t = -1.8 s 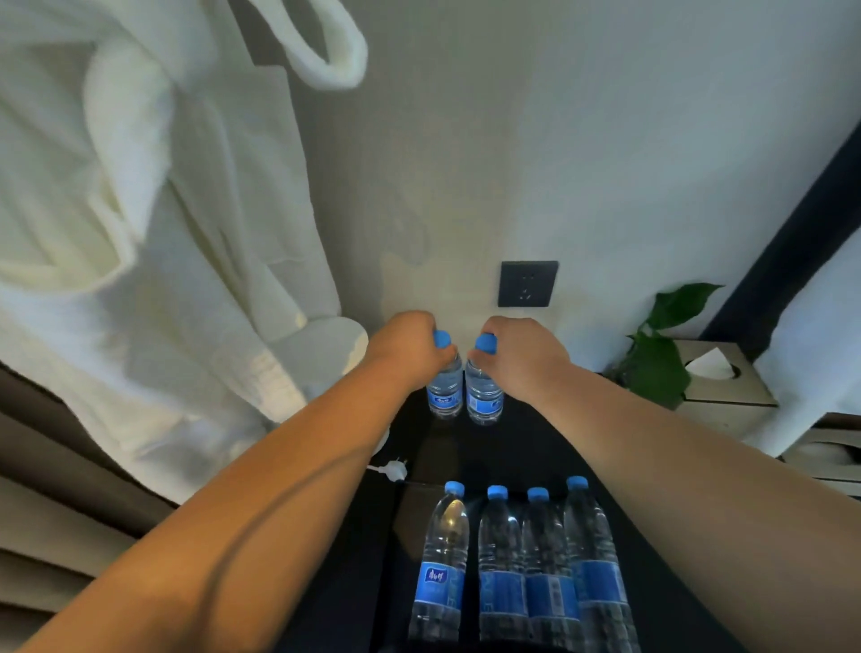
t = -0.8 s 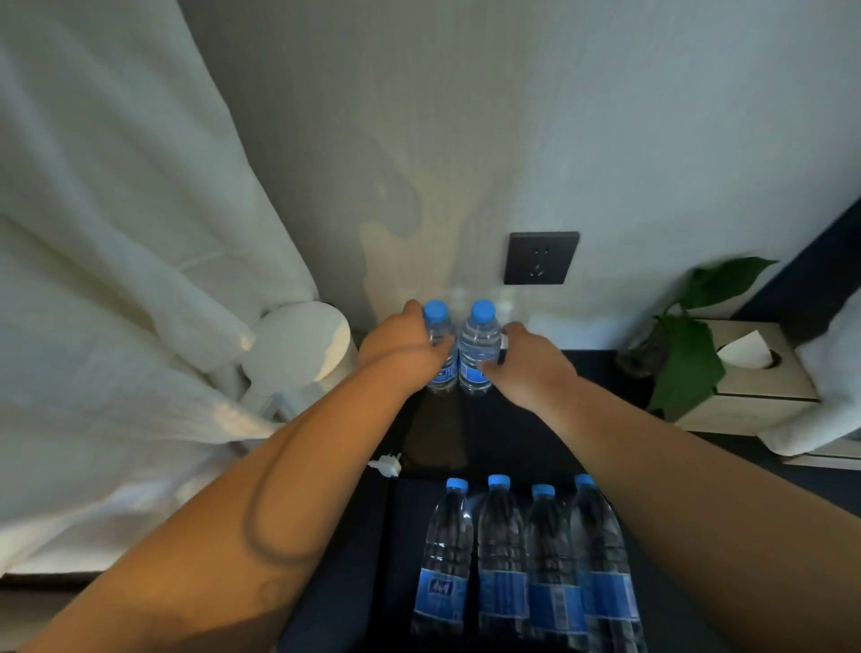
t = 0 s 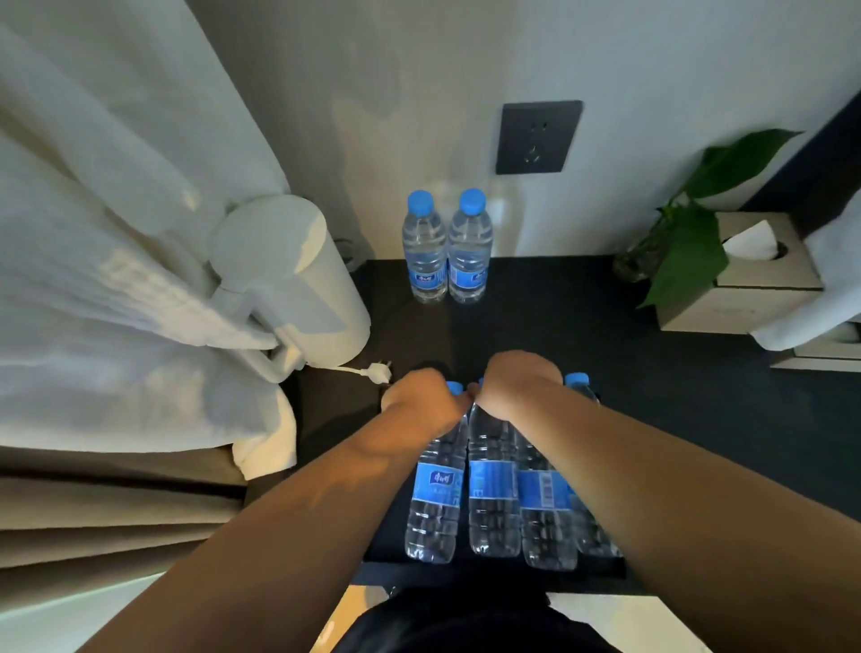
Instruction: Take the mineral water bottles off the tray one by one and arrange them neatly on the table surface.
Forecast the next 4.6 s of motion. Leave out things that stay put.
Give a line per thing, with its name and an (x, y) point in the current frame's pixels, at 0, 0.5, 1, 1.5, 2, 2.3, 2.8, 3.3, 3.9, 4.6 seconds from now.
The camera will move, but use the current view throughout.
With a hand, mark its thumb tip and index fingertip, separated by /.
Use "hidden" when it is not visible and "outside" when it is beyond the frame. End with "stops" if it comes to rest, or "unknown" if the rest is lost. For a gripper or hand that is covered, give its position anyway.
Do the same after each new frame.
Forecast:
clear water bottle with blue cap and label: (437, 479) (439, 489) (449, 406) (438, 342) (426, 314) (426, 305) (426, 302) (428, 311) stops
clear water bottle with blue cap and label: (494, 475) (498, 492) (503, 399) (520, 298) (509, 271) (514, 263) (518, 258) (520, 243) stops
clear water bottle with blue cap and label: (545, 489) (545, 489) (545, 489) (545, 489) (545, 489) (545, 489) (545, 489) (545, 489) (532, 476) (530, 475)
clear water bottle with blue cap and label: (592, 485) (592, 485) (592, 485) (592, 485) (592, 485) (592, 485) (592, 485) (592, 485) (581, 470) (587, 472)
left hand: (475, 386)/(444, 402) (469, 396)/(440, 405) (464, 338)/(439, 346) (438, 291)/(417, 302) (426, 275)/(413, 278) (427, 267)/(412, 270) (431, 267)/(411, 262) (460, 385)/(433, 393) (553, 398)/(518, 419) (538, 375)/(509, 381)
right hand: (476, 386)/(500, 393) (485, 396)/(509, 409) (500, 331)/(530, 344) (520, 248)/(532, 242) (514, 222)/(520, 218) (519, 207)/(527, 206) (523, 210)/(540, 203) (554, 366)/(567, 366) (564, 381)/(587, 402) (558, 377)/(588, 387)

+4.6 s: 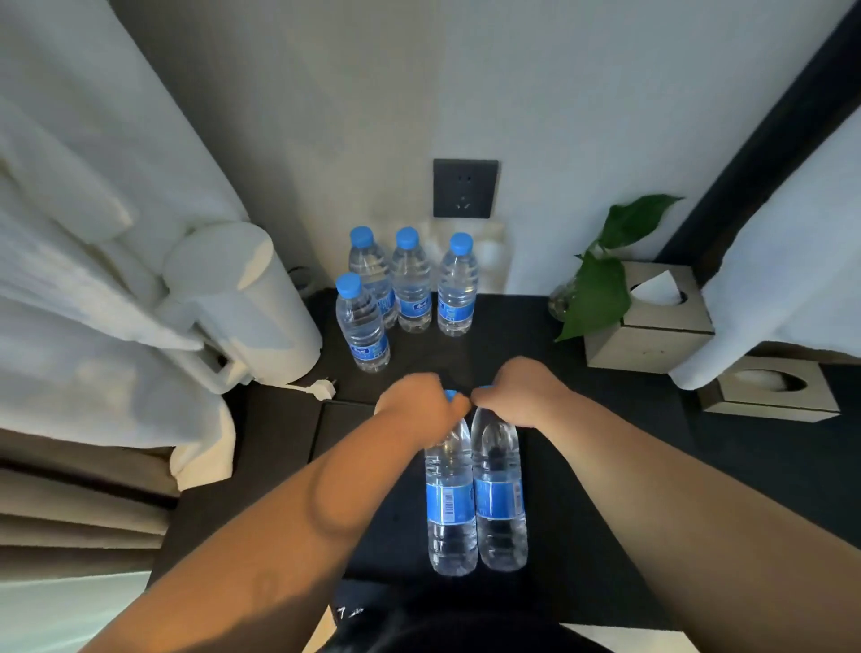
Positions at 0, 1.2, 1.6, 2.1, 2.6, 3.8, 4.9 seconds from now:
clear water bottle with blue cap and label: (412, 283) (412, 283) (412, 283) (412, 283) (412, 283) (409, 262) (409, 261)
clear water bottle with blue cap and label: (457, 287) (457, 287) (457, 287) (457, 287) (448, 274) (416, 252) (416, 252)
clear water bottle with blue cap and label: (451, 491) (409, 324) stops
clear water bottle with blue cap and label: (498, 487) (449, 321) stops
left hand: (461, 394)/(436, 400) (410, 276)/(393, 263) (417, 276)/(393, 267) (421, 292)/(396, 283) (369, 227)/(367, 217) (371, 229)/(366, 229) (379, 222)/(363, 215)
right hand: (479, 397)/(502, 407) (445, 280)/(458, 275) (437, 282)/(460, 277) (441, 289)/(460, 286) (430, 220)/(449, 227) (420, 232)/(416, 218) (425, 239)/(416, 216)

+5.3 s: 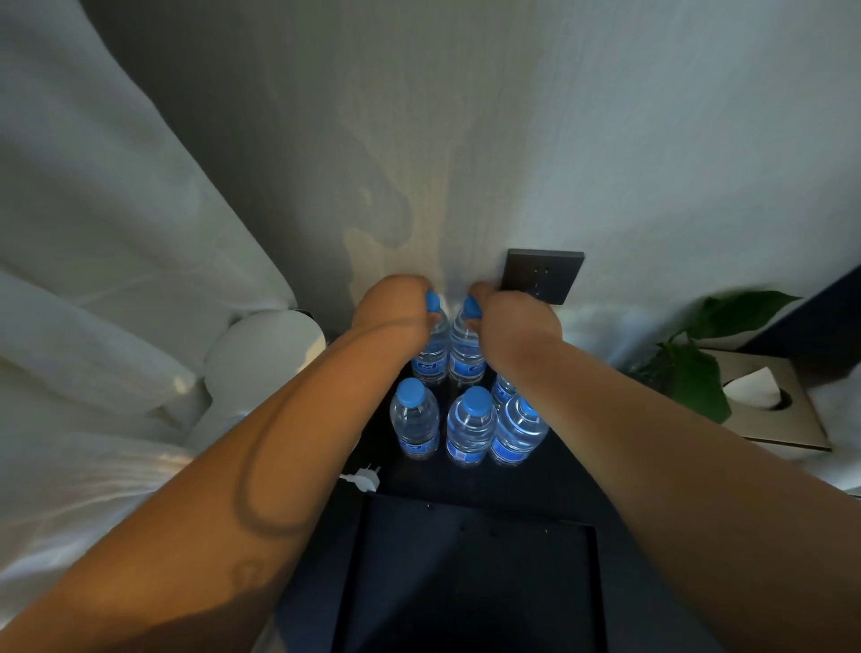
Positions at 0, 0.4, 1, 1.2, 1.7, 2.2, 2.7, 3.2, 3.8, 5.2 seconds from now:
clear water bottle with blue cap and label: (504, 389) (504, 389) (504, 389) (504, 389) (504, 389) (504, 389) (504, 389) (522, 363) (519, 351) (517, 353)
right hand: (486, 321)/(479, 298) (476, 314)/(481, 299) (471, 310)/(474, 298) (461, 308)/(481, 305) (469, 306)/(483, 294) (459, 306)/(488, 301) (500, 308)/(521, 295) (518, 323)/(535, 325) (534, 318)/(525, 299) (515, 308)/(542, 298)

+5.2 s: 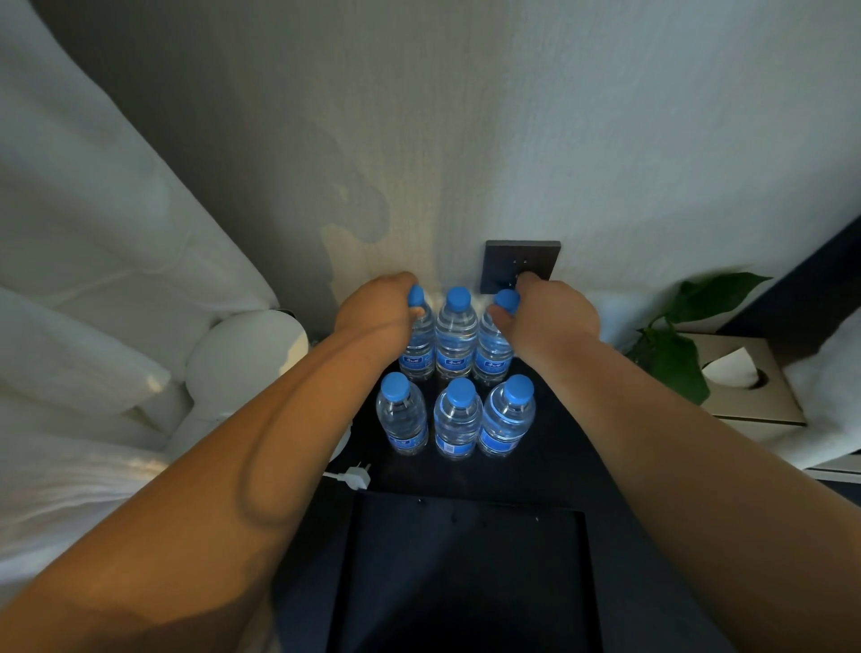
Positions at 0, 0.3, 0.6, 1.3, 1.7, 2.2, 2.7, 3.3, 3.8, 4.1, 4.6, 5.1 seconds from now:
clear water bottle with blue cap and label: (418, 339) (418, 340) (415, 341) (401, 344) stops
clear water bottle with blue cap and label: (402, 415) (402, 415) (402, 415) (404, 420) (404, 419) (410, 385) stops
clear water bottle with blue cap and label: (495, 341) (495, 342) (495, 344) (478, 383) stops
clear water bottle with blue cap and label: (457, 419) (457, 419) (457, 419) (456, 425) (454, 427) (454, 396) (455, 389) stops
left hand: (416, 303)/(407, 298) (415, 302)/(406, 294) (418, 305)/(396, 292) (421, 395)/(410, 376) (401, 393)/(402, 382) (404, 354)/(401, 342) (409, 349)/(402, 340) (403, 348)/(399, 338) stops
right hand: (496, 299)/(523, 289) (497, 305)/(529, 303) (500, 310)/(529, 311) (447, 398)/(460, 369) (446, 396)/(464, 374) (455, 360)/(458, 344) (446, 351)/(465, 336) (439, 354)/(468, 333) (444, 350)/(463, 334) (445, 345)/(464, 339) (454, 346)/(458, 324) (455, 344)/(461, 324)

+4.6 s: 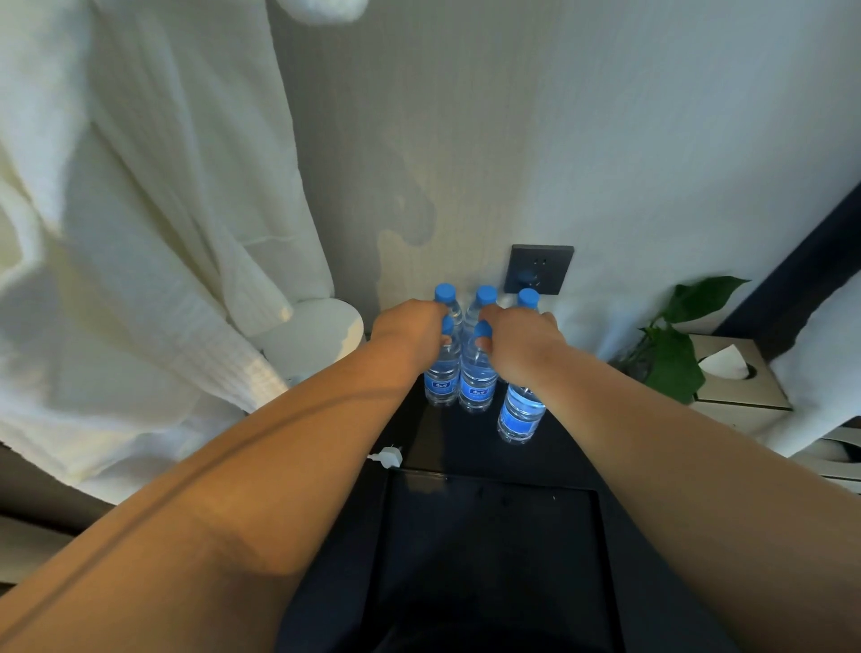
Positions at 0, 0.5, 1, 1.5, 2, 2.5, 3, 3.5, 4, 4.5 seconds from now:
clear water bottle with blue cap and label: (443, 366) (443, 367) (443, 367) (443, 366) (443, 368) (447, 381) (452, 390) stops
clear water bottle with blue cap and label: (522, 407) (522, 407) (522, 407) (522, 407) (522, 407) (522, 401) (519, 383) (519, 370) stops
left hand: (438, 335)/(437, 327) (437, 337)/(437, 326) (437, 336)/(437, 321) (436, 336)/(437, 323) (438, 334)/(437, 319) (472, 336)/(471, 300) (476, 355)/(489, 314) (451, 352)/(485, 312) (469, 356)/(482, 313) (471, 359)/(483, 313)
right hand: (484, 331)/(486, 315) (485, 329)/(489, 315) (490, 330)/(493, 316) (485, 328)/(490, 310) (492, 337)/(509, 310) (526, 366)/(542, 357) (527, 347)/(534, 327) (529, 333)/(534, 315) stops

